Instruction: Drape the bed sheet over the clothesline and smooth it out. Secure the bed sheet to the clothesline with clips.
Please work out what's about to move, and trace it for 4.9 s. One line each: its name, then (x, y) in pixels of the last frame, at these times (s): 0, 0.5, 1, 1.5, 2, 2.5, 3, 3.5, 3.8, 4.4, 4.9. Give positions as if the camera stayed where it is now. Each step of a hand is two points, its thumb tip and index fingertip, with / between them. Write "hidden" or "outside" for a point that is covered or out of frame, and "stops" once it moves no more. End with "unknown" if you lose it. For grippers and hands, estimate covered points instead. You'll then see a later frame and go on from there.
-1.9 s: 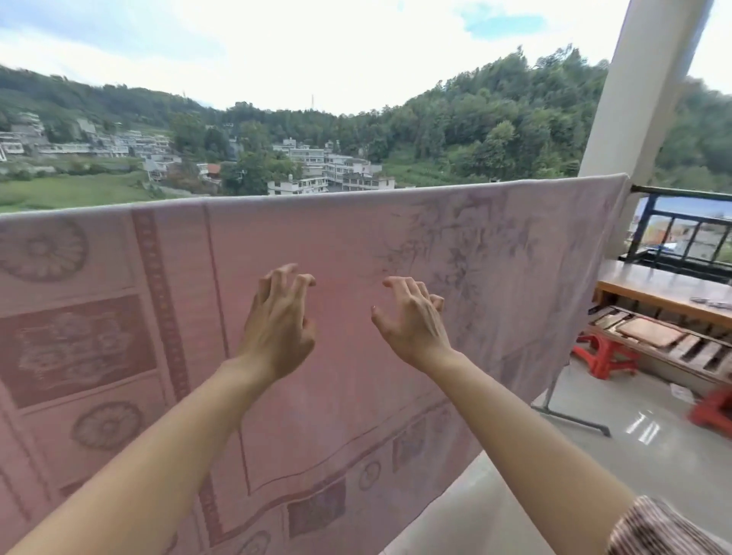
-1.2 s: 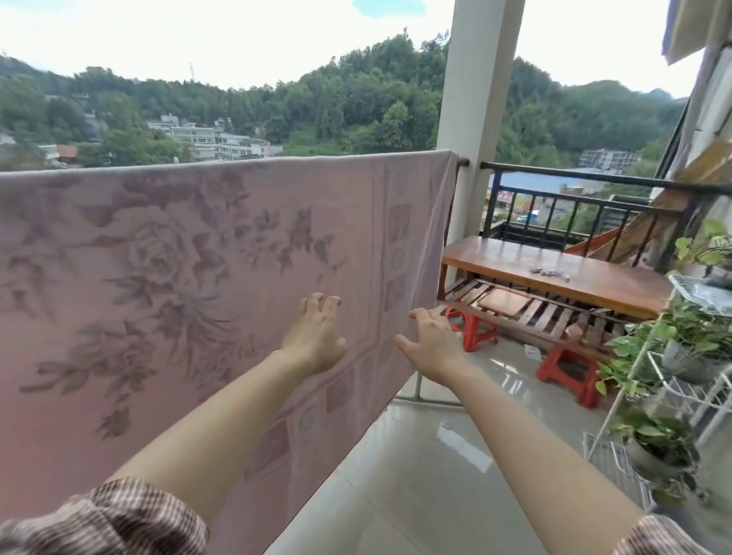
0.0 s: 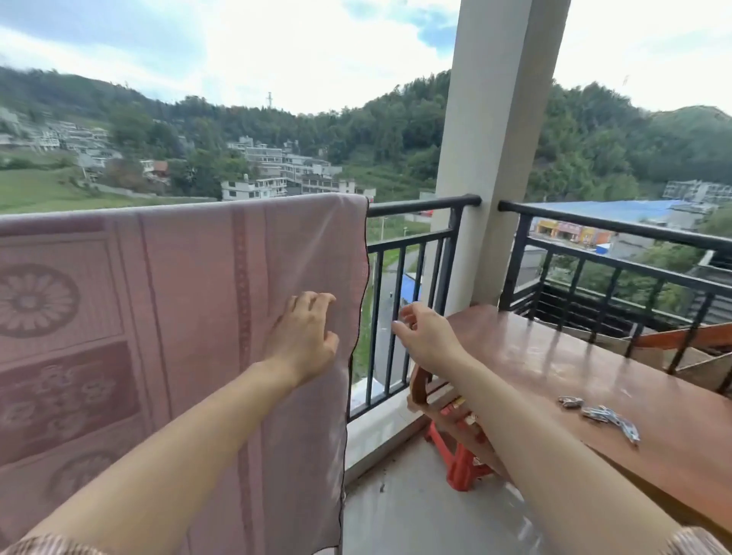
pink floral bed sheet: (160, 355) (160, 355) (193, 376) (194, 382) (413, 438) (413, 438) (413, 438) (413, 438) (413, 438) (203, 405) (176, 420)
gray plastic clip: (571, 402) (571, 402) (571, 402) (571, 402) (571, 402) (571, 402) (532, 380) (492, 357) (427, 341) (366, 285) (357, 291)
left hand: (328, 327)/(332, 293) (368, 324)/(334, 306) (355, 338)/(362, 347) (373, 359)/(374, 361) (459, 381)/(452, 379) (549, 399)/(534, 387) (550, 399)/(527, 388) (475, 373)/(472, 369) (416, 333)/(414, 331) (357, 279)/(352, 255) (347, 268)/(344, 270)
right hand: (394, 320)/(400, 310) (364, 299)/(358, 293) (342, 317)/(345, 329) (368, 331)/(360, 332) (482, 367)/(479, 370) (581, 397)/(577, 397) (566, 405)/(560, 397) (495, 361)/(495, 358) (437, 343)/(434, 334) (383, 286)/(378, 283) (378, 290)/(381, 285)

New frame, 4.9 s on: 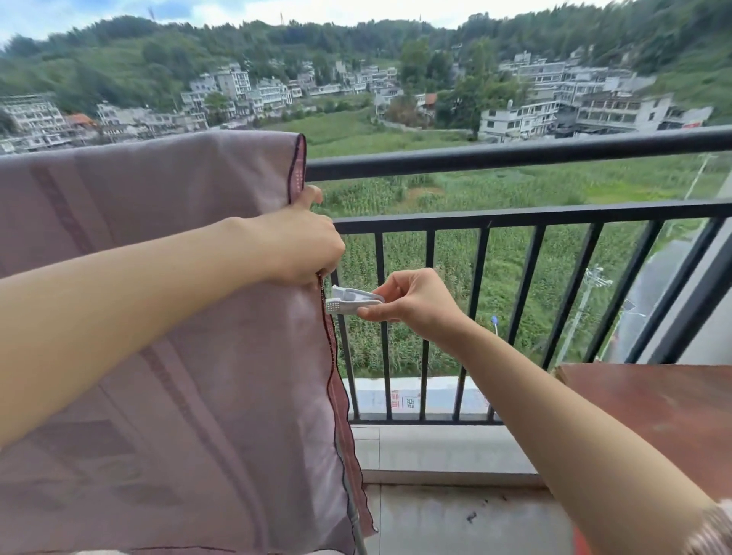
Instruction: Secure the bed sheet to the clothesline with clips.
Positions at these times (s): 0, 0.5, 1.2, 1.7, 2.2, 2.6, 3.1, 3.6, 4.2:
pink floral bed sheet: (177, 366) (179, 368) (365, 532) (365, 532) (365, 532) (365, 532) (365, 532) (197, 322) (209, 346)
gray plastic clip: (353, 301) (338, 306) (324, 303) stops
gray plastic clip: outside outside outside outside outside outside outside (448, 494) (415, 486)
left hand: (308, 266)/(309, 268) (330, 283)/(325, 271) (502, 411)/(509, 406) outside outside outside outside/(581, 554) (358, 443)/(359, 437) (347, 440)/(349, 437)
right hand: (356, 317)/(372, 309) (340, 318)/(347, 305) (554, 467)/(558, 468) outside outside outside outside (434, 481)/(455, 515) (408, 490)/(419, 499)

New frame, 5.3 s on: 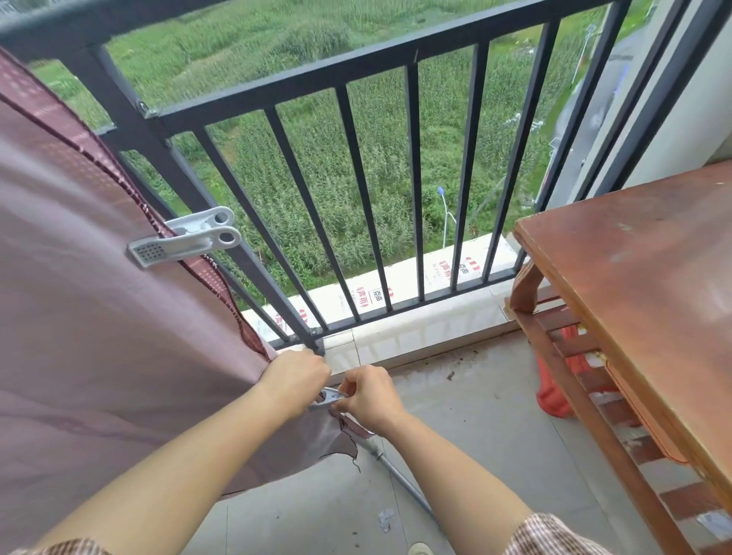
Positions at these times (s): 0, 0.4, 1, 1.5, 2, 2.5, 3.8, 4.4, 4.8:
pink floral bed sheet: (103, 332) (98, 335) (93, 251) stops
left hand: (311, 379)/(309, 373) (314, 376)/(312, 370) (437, 421)/(446, 414) outside outside outside outside outside outside
right hand: (333, 408)/(344, 403) (333, 405)/(340, 389) (503, 434)/(500, 429) outside outside outside outside outside outside

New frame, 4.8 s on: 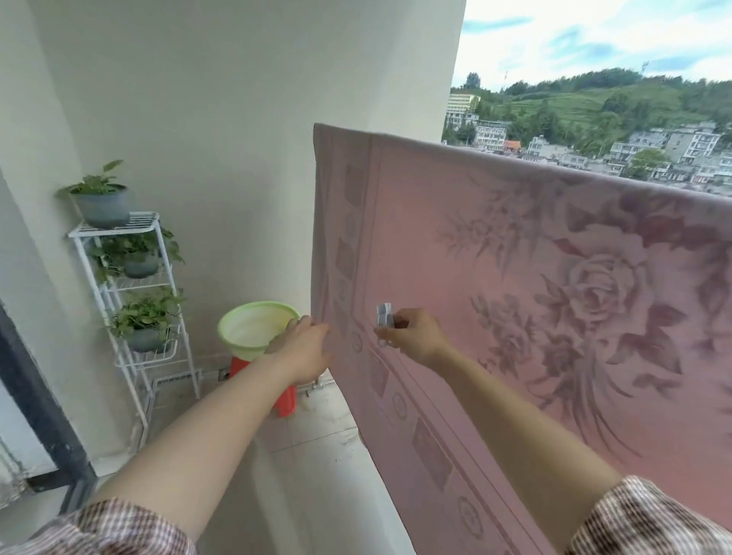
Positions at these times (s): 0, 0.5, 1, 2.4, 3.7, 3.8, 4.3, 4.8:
pink floral bed sheet: (526, 320) (526, 320) (526, 320) (326, 176) (320, 177) (320, 176) (320, 178) (327, 176)
gray plastic clip: (384, 319) (320, 222) (304, 175) (319, 185) (314, 183) (315, 182) (317, 180) (308, 173)
left hand: (327, 345)/(331, 324) (269, 246)/(272, 242) (285, 189)/(290, 193) (315, 184)/(321, 190) (308, 183)/(313, 183) (309, 181)/(314, 181) (313, 178)/(319, 180) (303, 179)/(304, 168)
right hand: (377, 329)/(394, 343) (310, 230)/(319, 224) (307, 169)/(305, 174) (315, 168)/(322, 172) (317, 170)/(312, 166) (315, 170)/(314, 168) (318, 166)/(315, 168) (317, 180)/(314, 173)

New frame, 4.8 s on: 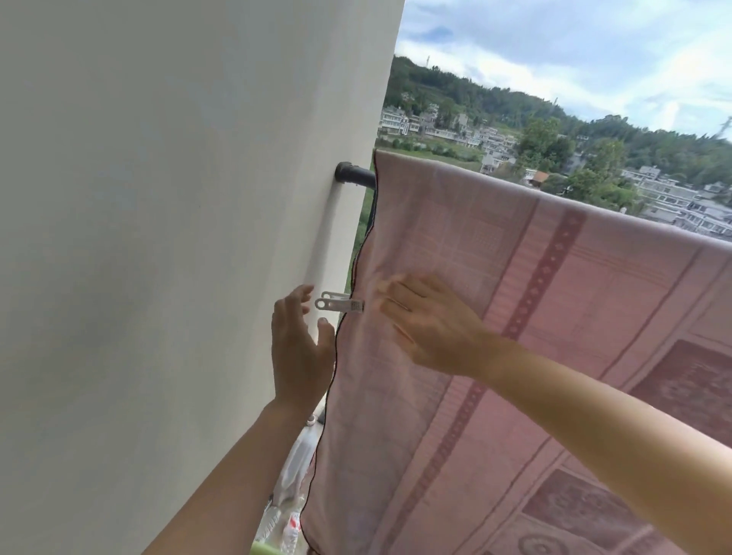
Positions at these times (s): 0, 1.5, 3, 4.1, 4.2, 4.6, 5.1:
left hand: (322, 322)/(315, 287) outside unknown

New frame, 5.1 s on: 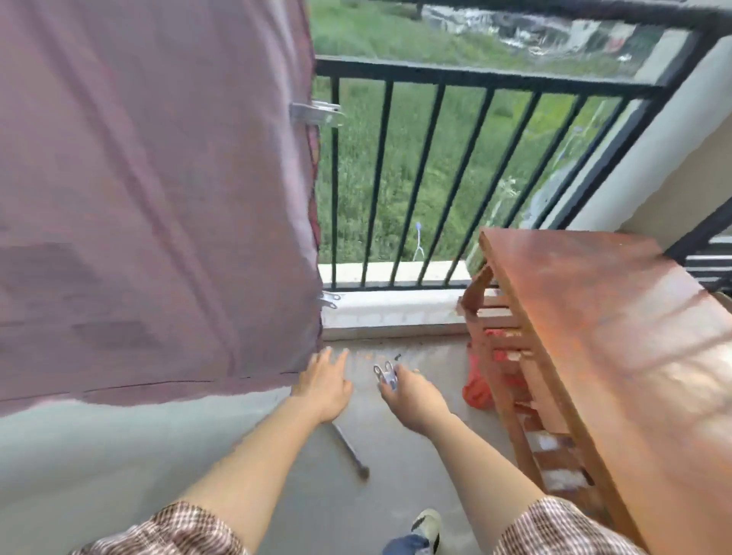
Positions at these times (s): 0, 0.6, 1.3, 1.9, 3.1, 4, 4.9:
pink floral bed sheet: (154, 206) (154, 206) (154, 206) (154, 206) (154, 206) outside outside
gray plastic clip: (387, 375) outside outside outside outside outside outside
left hand: (348, 374)/(344, 345) outside outside unknown
right hand: (383, 380)/(396, 382) outside outside outside outside outside outside

